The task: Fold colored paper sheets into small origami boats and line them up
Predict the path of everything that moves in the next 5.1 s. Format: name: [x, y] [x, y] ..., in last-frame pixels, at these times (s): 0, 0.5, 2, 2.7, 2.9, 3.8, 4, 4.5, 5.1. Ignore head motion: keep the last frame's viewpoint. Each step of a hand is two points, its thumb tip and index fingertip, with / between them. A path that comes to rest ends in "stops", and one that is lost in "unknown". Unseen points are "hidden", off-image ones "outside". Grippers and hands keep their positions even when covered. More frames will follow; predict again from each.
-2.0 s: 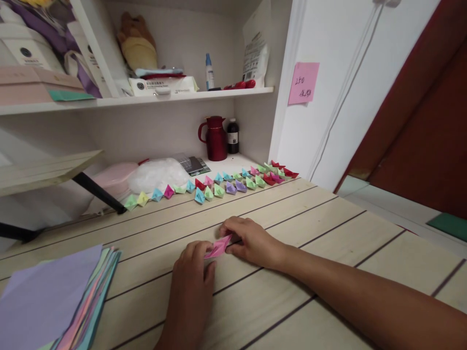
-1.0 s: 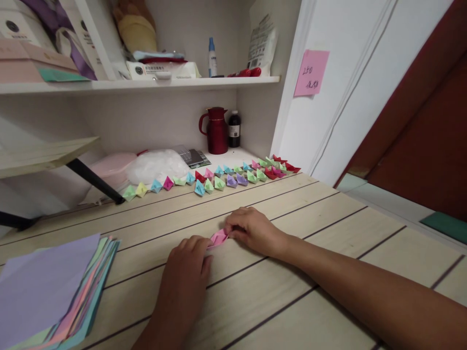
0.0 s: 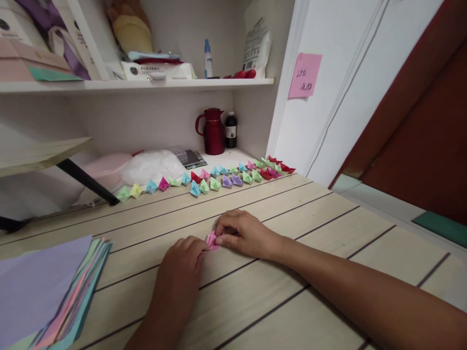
pink origami boat: [212, 241] [216, 247] [218, 247] [216, 242] [216, 241] [211, 242] [211, 242] [207, 240] [181, 205]
left hand: [202, 252]/[209, 257] [197, 257]/[212, 262] [214, 253]/[218, 255] [214, 263]/[215, 236] [212, 264]/[214, 241] [176, 230]/[181, 239] [179, 230]/[184, 238] [180, 232]/[186, 241] [179, 231]/[184, 242]
right hand: [217, 243]/[218, 237] [221, 249]/[211, 238] [219, 242]/[216, 246] [223, 228]/[216, 219] [224, 229]/[216, 221] [235, 260]/[236, 243] [231, 267]/[231, 245] [218, 251]/[217, 254] [183, 212]/[184, 213]

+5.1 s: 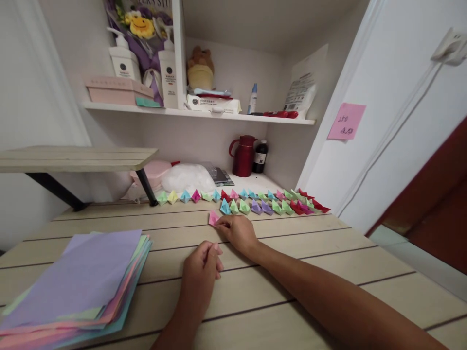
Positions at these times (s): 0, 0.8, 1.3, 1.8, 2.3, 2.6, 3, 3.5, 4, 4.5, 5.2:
pink origami boat: [215, 219] [212, 208] stops
left hand: [220, 245]/[222, 257] [221, 250]/[225, 263] [221, 251]/[225, 262] [219, 247]/[223, 258] [206, 245]/[202, 232] [194, 227]/[193, 217] [203, 219]/[206, 210] [204, 219]/[206, 208] [204, 218]/[206, 207] [205, 217]/[207, 207] [202, 231]/[202, 213]
right hand: [218, 226]/[217, 227] [212, 214]/[214, 217] [212, 213]/[214, 214] [223, 204]/[220, 207] [226, 261]/[225, 261] stops

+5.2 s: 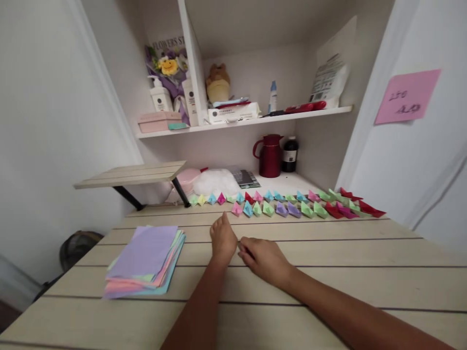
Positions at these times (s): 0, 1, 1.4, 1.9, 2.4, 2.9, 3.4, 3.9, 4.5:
purple paper sheet: [146, 251] [146, 251] [146, 251] [146, 251] [146, 251] [146, 251] [153, 243] [154, 243] [213, 213]
left hand: [226, 229]/[225, 213] [157, 250]/[162, 248] [160, 269]/[162, 246] [161, 276]/[166, 247] [153, 258]/[164, 250] [154, 267]/[165, 250] [161, 274]/[166, 257] [162, 261]/[152, 267] [194, 217]/[197, 209]
right hand: [244, 254]/[246, 255] [261, 301]/[254, 296] [261, 302]/[254, 297] [261, 302]/[254, 297] [261, 302]/[254, 297] [262, 303]/[253, 296] [262, 302]/[253, 296] [262, 303]/[254, 296] [277, 295]/[271, 226]

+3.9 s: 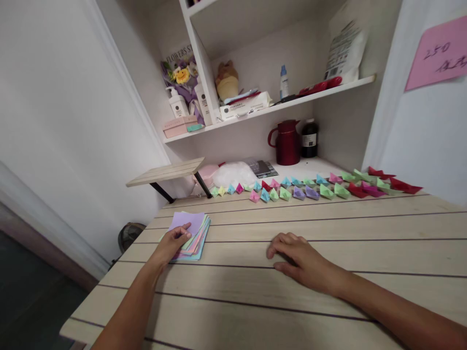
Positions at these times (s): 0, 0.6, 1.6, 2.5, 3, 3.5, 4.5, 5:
purple paper sheet: [187, 223] [236, 194] [280, 236] [281, 234] [286, 219] [300, 238] [275, 222] [274, 220]
left hand: [195, 234]/[188, 240] [216, 200]/[217, 193] [254, 214]/[258, 217] [258, 217]/[256, 211] [263, 221]/[262, 218] [296, 250]/[296, 245] [273, 224]/[272, 228] [273, 225]/[269, 227]
right hand: [279, 266]/[271, 261] [287, 254]/[283, 204] [295, 229]/[286, 223] [293, 227]/[288, 226] [302, 221]/[295, 208] [296, 234]/[288, 223] [293, 229]/[292, 212] [300, 228]/[297, 202]

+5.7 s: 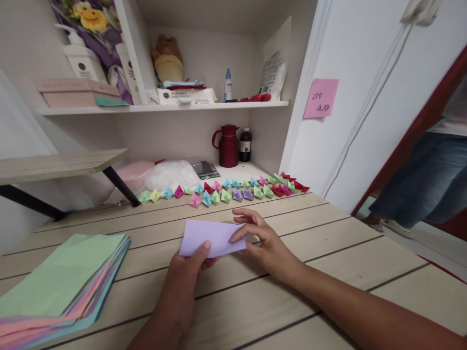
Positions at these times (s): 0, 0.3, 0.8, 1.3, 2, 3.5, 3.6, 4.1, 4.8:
purple paper sheet: [213, 238] [214, 238] [217, 239] [221, 239] [246, 282] [212, 241] [210, 240] [222, 241] [233, 261]
left hand: [211, 240]/[212, 241] [215, 243]/[212, 242] [219, 243]/[216, 246] [220, 243]/[218, 247] [241, 266]/[236, 252] [208, 237]/[211, 227] [209, 237]/[212, 226] [217, 243]/[219, 232] [220, 271]/[237, 269]
right hand: [236, 245]/[232, 245] [238, 239]/[240, 234] [238, 246]/[242, 240] [238, 243]/[249, 236] [237, 249]/[238, 242] [235, 255]/[230, 253] [233, 255]/[230, 252] [235, 256]/[229, 243] [253, 256]/[241, 269]

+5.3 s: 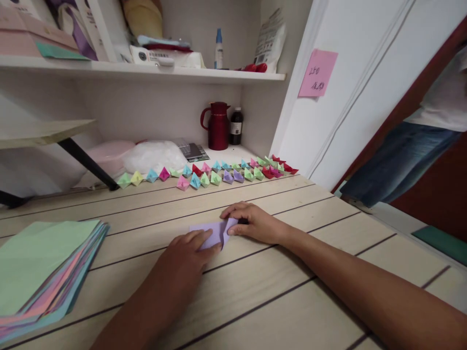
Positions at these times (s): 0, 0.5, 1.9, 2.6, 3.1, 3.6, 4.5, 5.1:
purple paper sheet: [216, 233] [215, 234] [212, 231] [224, 225] [215, 229] [205, 227] [205, 221] [207, 225]
left hand: [201, 260]/[225, 249] [196, 265]/[224, 251] [200, 269]/[225, 249] [208, 236]/[202, 213] [204, 224]/[208, 224] [198, 219]/[202, 217] [198, 220]/[209, 217] [197, 223]/[211, 220]
right hand: [227, 235]/[227, 232] [225, 233]/[230, 226] [241, 200]/[236, 202] [237, 204]/[242, 205] [243, 192]/[233, 206] [236, 251]/[219, 210] [226, 242]/[246, 267] [227, 241]/[223, 236]

